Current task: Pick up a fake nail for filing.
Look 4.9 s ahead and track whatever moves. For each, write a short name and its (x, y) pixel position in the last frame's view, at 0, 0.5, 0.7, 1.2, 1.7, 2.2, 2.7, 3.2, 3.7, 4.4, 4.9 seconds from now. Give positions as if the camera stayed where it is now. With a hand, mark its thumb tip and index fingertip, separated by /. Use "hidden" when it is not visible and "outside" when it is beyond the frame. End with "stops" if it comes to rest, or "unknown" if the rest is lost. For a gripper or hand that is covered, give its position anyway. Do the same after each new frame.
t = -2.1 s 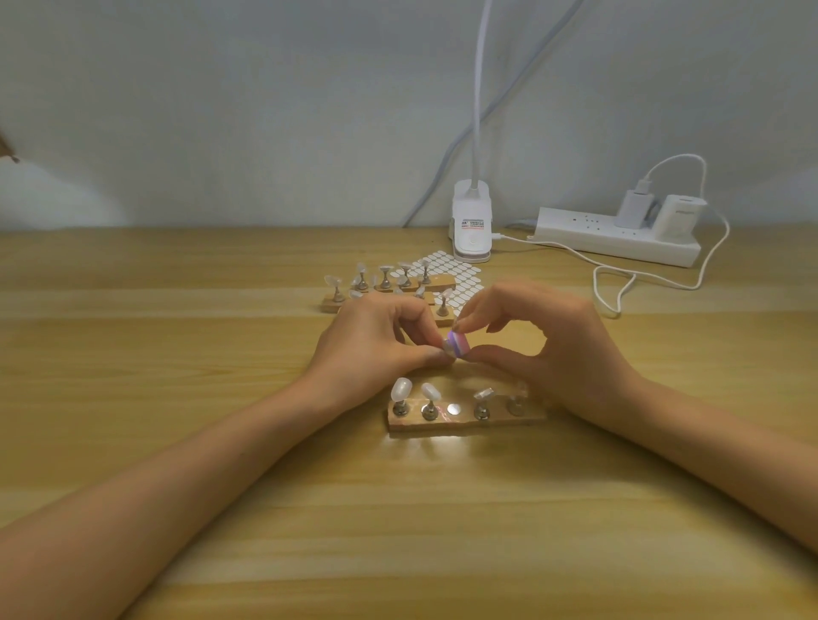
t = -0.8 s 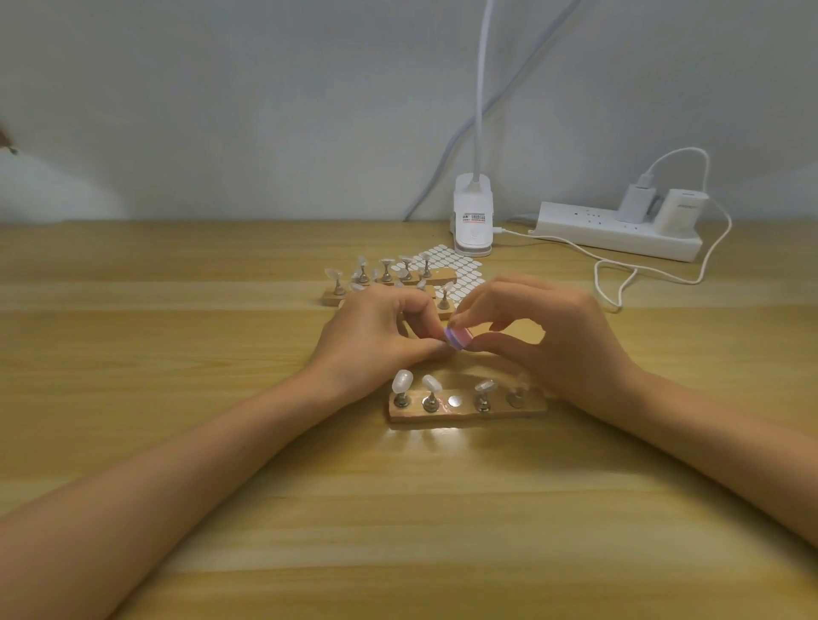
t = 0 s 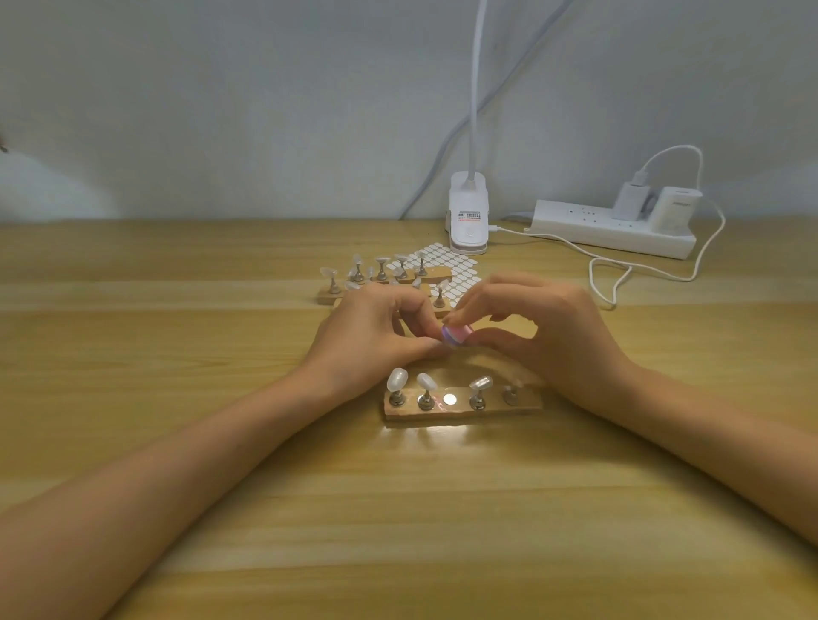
pink and purple nail buffer: (456, 335) (453, 339) (452, 341) (455, 332) (457, 335) (448, 352) (453, 344) (457, 330) (454, 336) (459, 324) (458, 327)
fake nail on metal stand: hidden hidden hidden hidden hidden hidden hidden (448, 342) (444, 344) (447, 341) (429, 343)
left hand: (459, 346)/(438, 344) (460, 343)/(437, 343) (458, 345)/(437, 343) (457, 344)/(436, 343) (455, 347)/(438, 343) (454, 346)/(436, 344) (450, 346)/(434, 344) (453, 348)/(436, 345) (453, 349)/(439, 346) (453, 350)/(439, 347) (438, 364)/(434, 356)
right hand: (461, 338)/(459, 330) (455, 341)/(453, 332) (455, 341)/(451, 333) (459, 340)/(457, 330) (458, 343)/(456, 336) (453, 350)/(452, 344) (452, 352)/(453, 343) (456, 338)/(457, 330) (458, 341)/(460, 333) (460, 327)/(459, 322) (460, 331)/(456, 322)

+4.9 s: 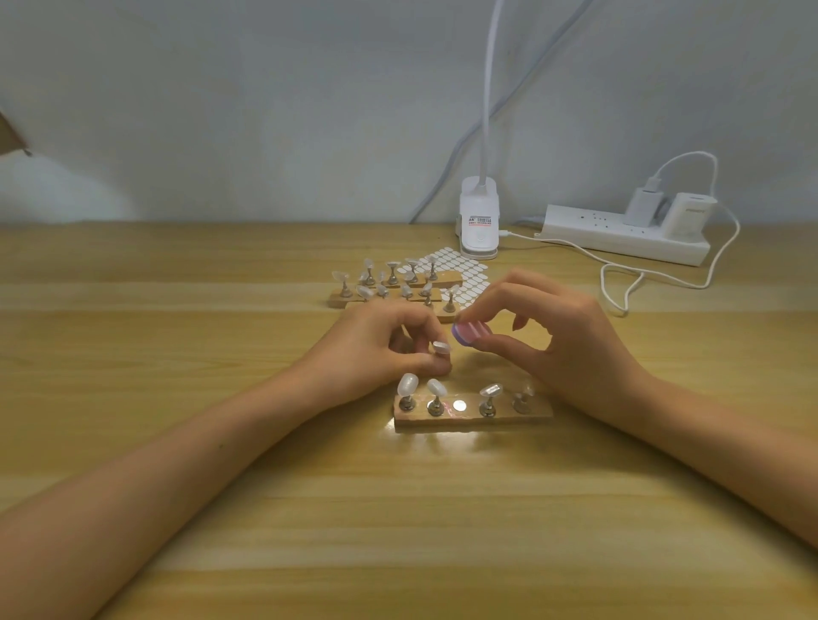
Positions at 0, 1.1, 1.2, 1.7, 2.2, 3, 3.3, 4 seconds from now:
fake nail on metal stand: (440, 348) (460, 347) stops
left hand: (449, 368)/(445, 360) (467, 364)/(452, 358) stops
right hand: (471, 336)/(467, 326) (473, 340)/(480, 322) (474, 340)/(481, 323) (469, 341)/(474, 328) (469, 340)/(476, 325) (468, 334)/(477, 326) (466, 339)/(481, 326) (471, 323)/(486, 306)

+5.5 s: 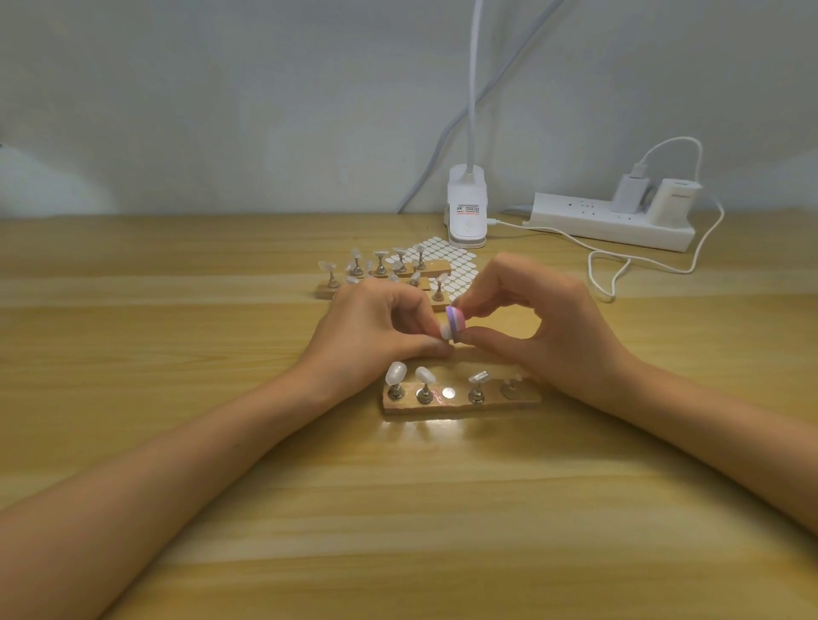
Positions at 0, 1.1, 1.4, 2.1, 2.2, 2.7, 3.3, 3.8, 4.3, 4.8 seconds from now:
pink and purple nail buffer: (455, 321) (453, 328) (453, 325) (451, 326) (453, 323) (451, 327) (447, 341) (464, 316) (456, 314) (455, 327)
right hand: (453, 322)/(468, 309) (454, 331)/(461, 319) (456, 331)/(463, 320) (459, 328)/(460, 318) (461, 329)/(462, 318) (455, 329)/(455, 319) (454, 341)/(455, 333) (460, 325)/(461, 317) (458, 317)/(459, 306) (455, 330)/(454, 322)

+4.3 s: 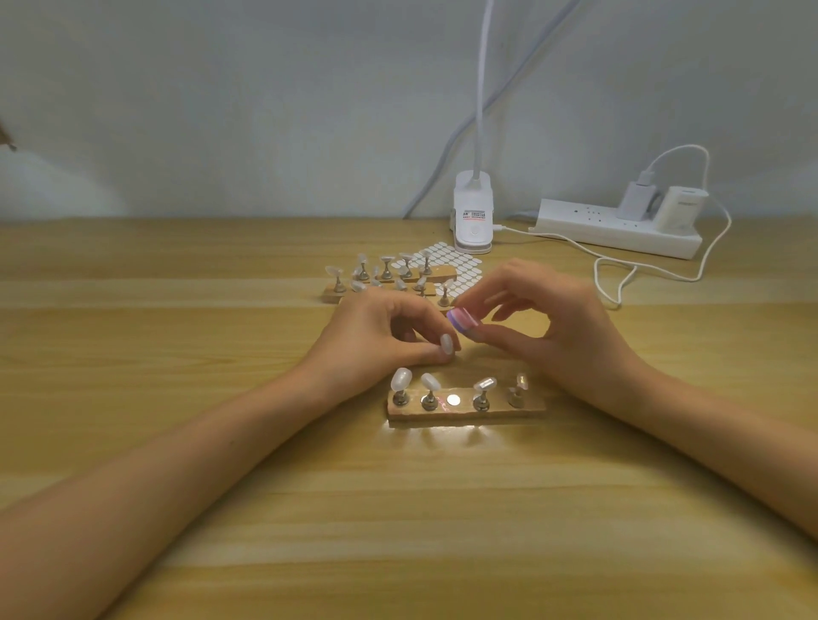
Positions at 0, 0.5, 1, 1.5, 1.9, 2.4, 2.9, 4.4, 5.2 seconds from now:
pink and purple nail buffer: (461, 320) (460, 333) (470, 328) (470, 326) (469, 326) (470, 322) (463, 339) (469, 324) (477, 320)
right hand: (464, 322)/(465, 311) (461, 336)/(460, 328) (468, 331)/(471, 322) (468, 331)/(463, 322) (466, 329)/(464, 320) (467, 331)/(463, 321) (461, 344)/(461, 334) (465, 330)/(461, 318) (472, 321)/(465, 292)

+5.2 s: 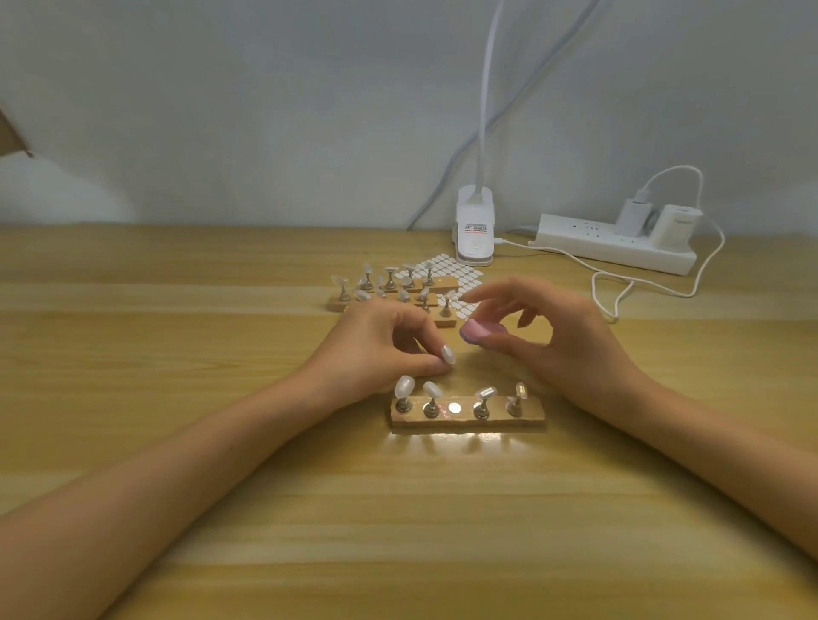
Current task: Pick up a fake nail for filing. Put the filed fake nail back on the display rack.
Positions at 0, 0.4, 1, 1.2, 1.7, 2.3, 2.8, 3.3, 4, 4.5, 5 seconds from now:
pink and purple nail buffer: (478, 331) (483, 332) (477, 343) (478, 345) (486, 338) (487, 345) (476, 347) (486, 351) (491, 345) (479, 331) (463, 348)
fake nail on metal stand: (447, 355) (466, 392) (468, 397) (459, 389) stops
fake nail on metal stand: (484, 399) (484, 399) (484, 399) (484, 399) (484, 399) (484, 399) (484, 399) (488, 402) (494, 383) (445, 344) (450, 360)
left hand: (450, 368)/(450, 360) (475, 405)/(481, 393) (472, 401)/(472, 397) (468, 402)/(477, 391) (467, 401)/(491, 360) (481, 408)/(496, 354) (493, 410)/(512, 346) (494, 408)/(516, 350) (504, 376)/(514, 320) (449, 350)/(443, 288) (449, 368)/(449, 314)
right hand: (474, 332)/(467, 304) (485, 332)/(480, 326) (487, 341)/(474, 333) (484, 343)/(473, 334) (490, 337)/(472, 324) (488, 339)/(469, 323) (485, 346)/(468, 327) (477, 347)/(466, 328) (476, 341)/(470, 331) (483, 329)/(467, 307) (463, 348)/(460, 331)

